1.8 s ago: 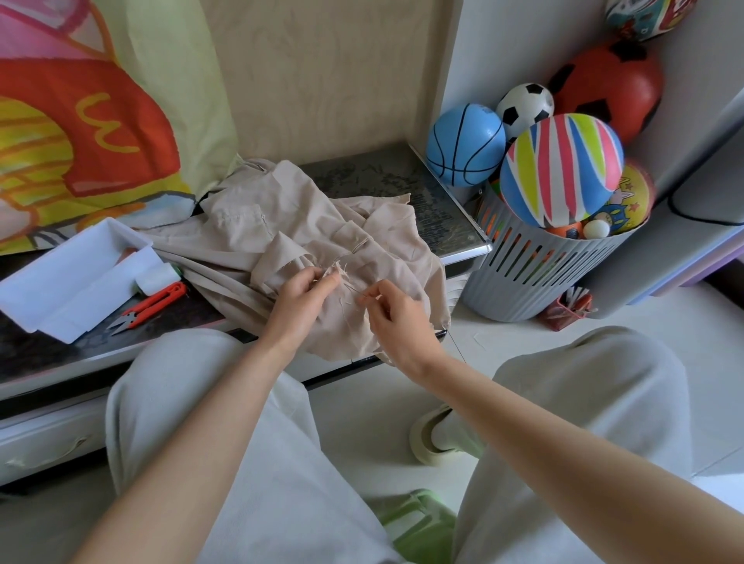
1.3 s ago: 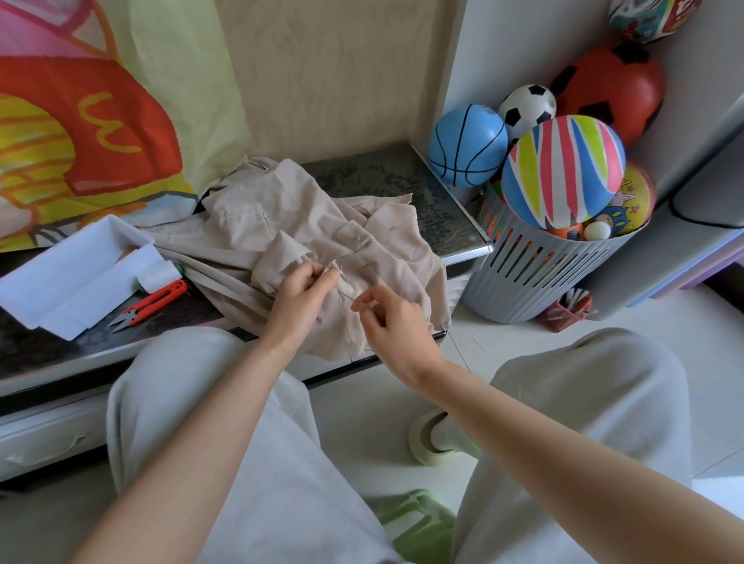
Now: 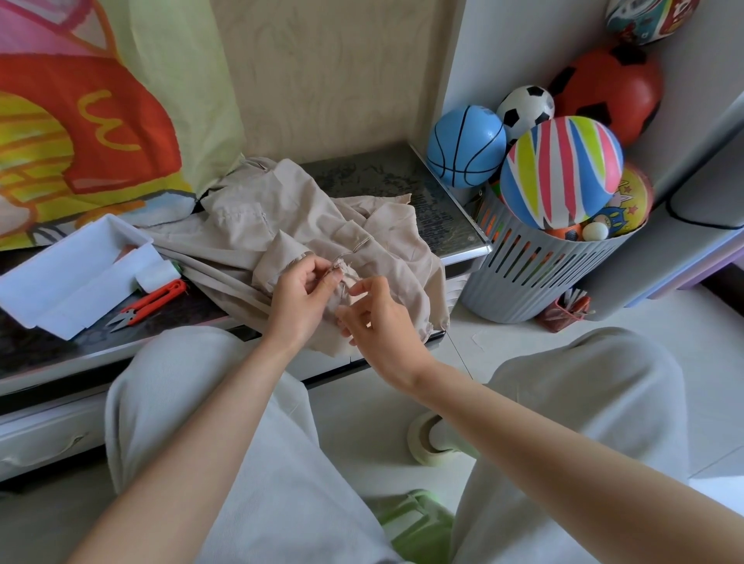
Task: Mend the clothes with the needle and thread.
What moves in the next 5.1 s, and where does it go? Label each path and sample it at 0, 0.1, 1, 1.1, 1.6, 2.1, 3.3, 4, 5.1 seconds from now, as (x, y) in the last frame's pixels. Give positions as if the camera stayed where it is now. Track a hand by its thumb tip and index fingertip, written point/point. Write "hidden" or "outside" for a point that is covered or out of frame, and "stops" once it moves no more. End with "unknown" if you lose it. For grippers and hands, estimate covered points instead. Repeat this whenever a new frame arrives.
sewing needle with white thread: (346, 287) (346, 288) (360, 278) (367, 276) (397, 284) (426, 315) (360, 286) (364, 283) (368, 291)
left hand: (339, 270)/(338, 277) (338, 268)/(338, 276) (355, 282)/(352, 290) (362, 289)/(360, 295) (359, 282)/(361, 289) (351, 273)/(356, 281) (343, 266)/(348, 277) (349, 275)/(354, 282) (349, 279)/(362, 286)
right hand: (340, 306)/(350, 298) (333, 306)/(346, 303) (367, 271)/(363, 284) (369, 268)/(364, 291) (409, 281)/(397, 285) (430, 316)/(423, 323) (368, 293)/(359, 293) (371, 299)/(357, 298) (363, 298)/(358, 304)

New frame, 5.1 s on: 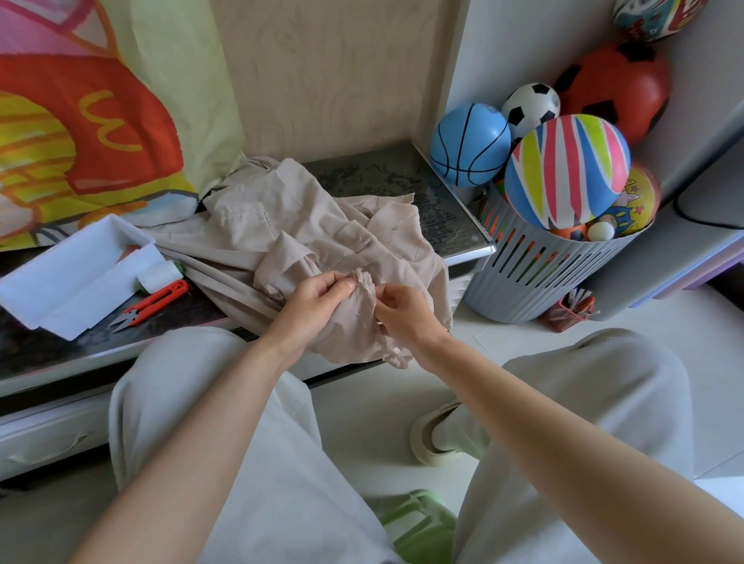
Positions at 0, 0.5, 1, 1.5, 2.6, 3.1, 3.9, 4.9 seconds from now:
sewing needle with white thread: (371, 292) (356, 270) (353, 277) (348, 289) (430, 323) (370, 294) (366, 287) (359, 287)
left hand: (352, 281)/(365, 288) (353, 288)/(349, 300) (352, 282)/(357, 296) (348, 292)/(362, 297) (346, 276)/(346, 285) (353, 275)/(357, 279) (354, 275)/(353, 279) (343, 269)/(344, 277)
right hand: (366, 299)/(361, 305) (367, 306)/(364, 297) (362, 294)/(349, 278) (350, 290)/(349, 287) (431, 323)/(427, 330) (378, 299)/(378, 304) (378, 292)/(377, 297) (373, 290)/(371, 296)

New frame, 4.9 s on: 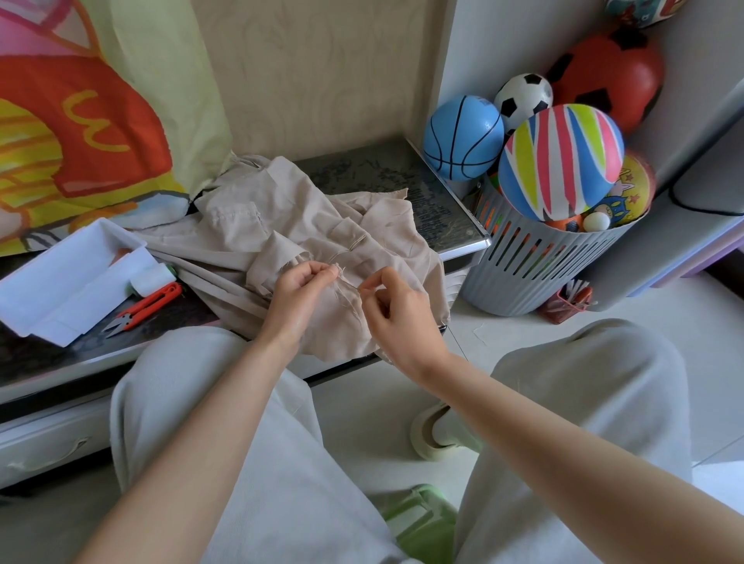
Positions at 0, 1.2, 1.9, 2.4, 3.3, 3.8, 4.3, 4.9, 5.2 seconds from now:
sewing needle with white thread: (352, 285) (346, 287) (357, 272) (373, 263) (433, 279) (371, 286) stops
left hand: (336, 267)/(337, 276) (337, 263)/(335, 273) (350, 269)/(350, 272) (359, 284)/(359, 287) (351, 273)/(356, 278) (353, 268)/(357, 278) (351, 267)/(351, 280) (351, 270)/(362, 274) (360, 279)/(366, 274)
right hand: (366, 288)/(364, 294) (355, 290)/(347, 295) (361, 271)/(368, 277) (388, 252)/(377, 257) (448, 291)/(428, 286) (382, 287)/(375, 293) (380, 284)/(371, 290) stops

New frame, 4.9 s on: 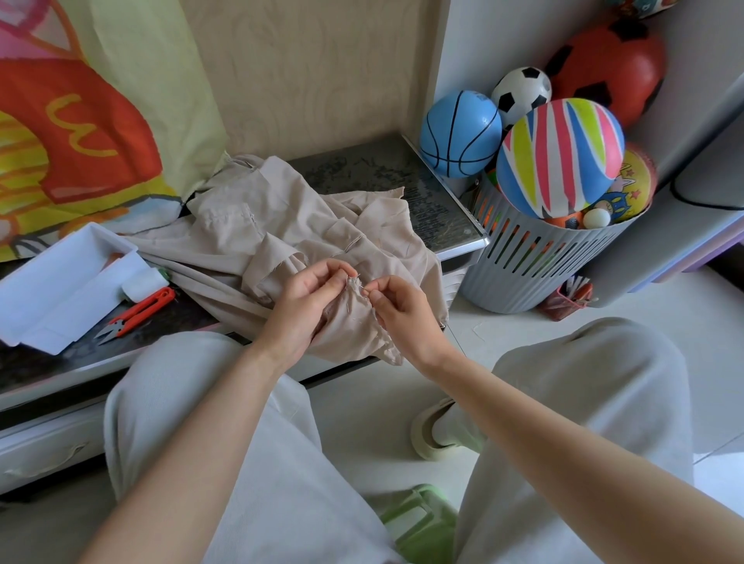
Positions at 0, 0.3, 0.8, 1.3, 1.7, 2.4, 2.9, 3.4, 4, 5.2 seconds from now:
sewing needle with white thread: (362, 286) (364, 287) (368, 292) (368, 297) (363, 289) (342, 270) (347, 267) (365, 264) (424, 307) (377, 271)
left hand: (345, 273)/(356, 277) (355, 282)/(360, 277) (364, 292)/(368, 284) (366, 301)/(365, 293) (354, 283)/(361, 281) (352, 286)/(358, 285) (355, 284)/(359, 284) (359, 300)/(364, 303) (336, 283)/(342, 282) (356, 287)/(360, 288)
right hand: (370, 289)/(363, 295) (371, 288)/(364, 294) (373, 294)/(367, 299) (373, 299)/(366, 306) (371, 293)/(366, 299) (369, 295)/(362, 295) (369, 286)/(362, 287) (363, 259)/(359, 268) (434, 306)/(420, 315) (363, 281)/(370, 296)

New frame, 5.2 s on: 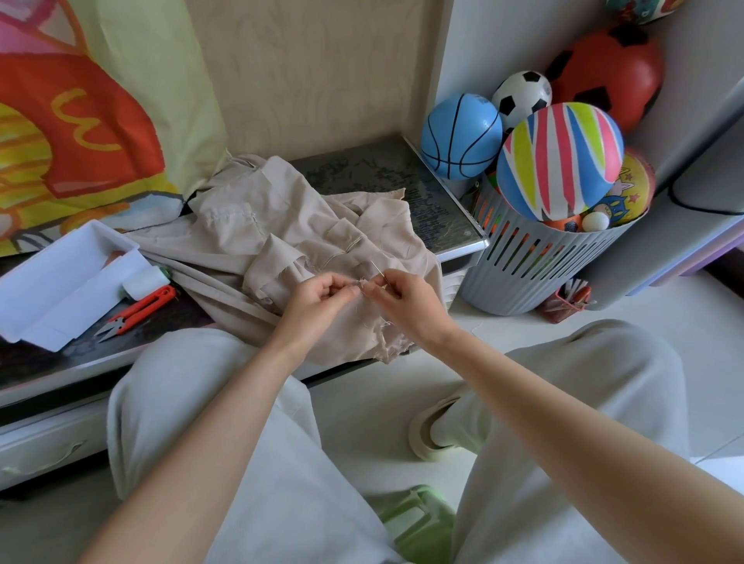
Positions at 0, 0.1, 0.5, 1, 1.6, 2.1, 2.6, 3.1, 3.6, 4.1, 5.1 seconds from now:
sewing needle with white thread: (378, 271) (387, 269) (409, 303) (369, 291) (366, 290) (362, 292) (364, 287) (361, 285) (358, 279) (374, 267) (447, 267)
left hand: (357, 287)/(361, 288) (353, 283)/(354, 287) (343, 273)/(345, 282) (346, 277)/(342, 284) (347, 280)/(345, 284) (346, 287)/(346, 289) (353, 286)/(353, 286) (352, 289)/(353, 291) (349, 283)/(348, 285) (352, 285)/(355, 284) (334, 281)/(337, 285)
right hand: (364, 281)/(371, 296) (382, 275)/(374, 289) (417, 303)/(400, 307) (383, 292)/(379, 296) (380, 295)/(376, 301) (378, 295)/(370, 295) (376, 294)/(372, 297) (369, 291)/(367, 294) (376, 294)/(363, 283) (372, 255)/(366, 284) (447, 275)/(441, 278)

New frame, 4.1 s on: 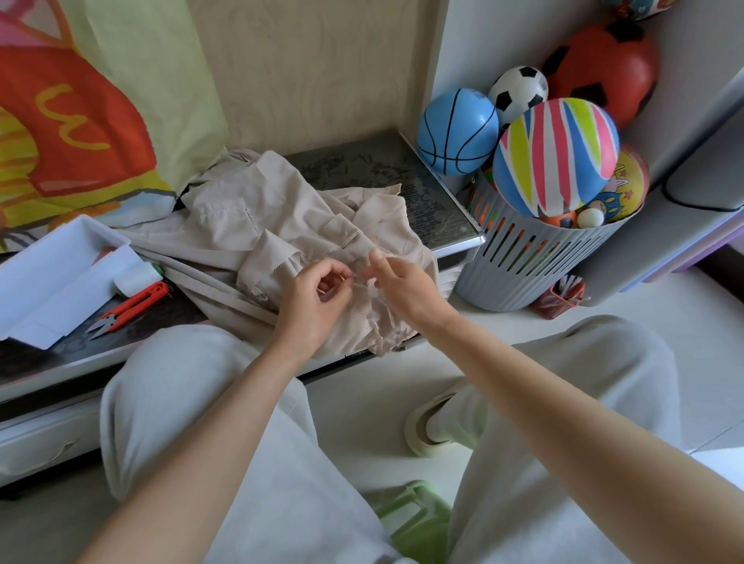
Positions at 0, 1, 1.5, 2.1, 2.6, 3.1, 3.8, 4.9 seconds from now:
sewing needle with white thread: (371, 263) (444, 263) (387, 261) (361, 277) (360, 276) (362, 273) (361, 284) (346, 260)
left hand: (349, 281)/(352, 280) (331, 278)/(334, 281) (345, 269)/(345, 281) (346, 260)/(349, 273) (341, 270)/(358, 266) (346, 271)/(351, 268) (349, 283)/(344, 291) (351, 275)/(353, 277)
right hand: (369, 250)/(363, 281) (443, 271)/(438, 274) (404, 266)/(392, 264) (376, 278)/(365, 283) (372, 278)/(360, 282) (375, 279)/(363, 282) (370, 287)/(361, 292) (358, 278)/(363, 277)

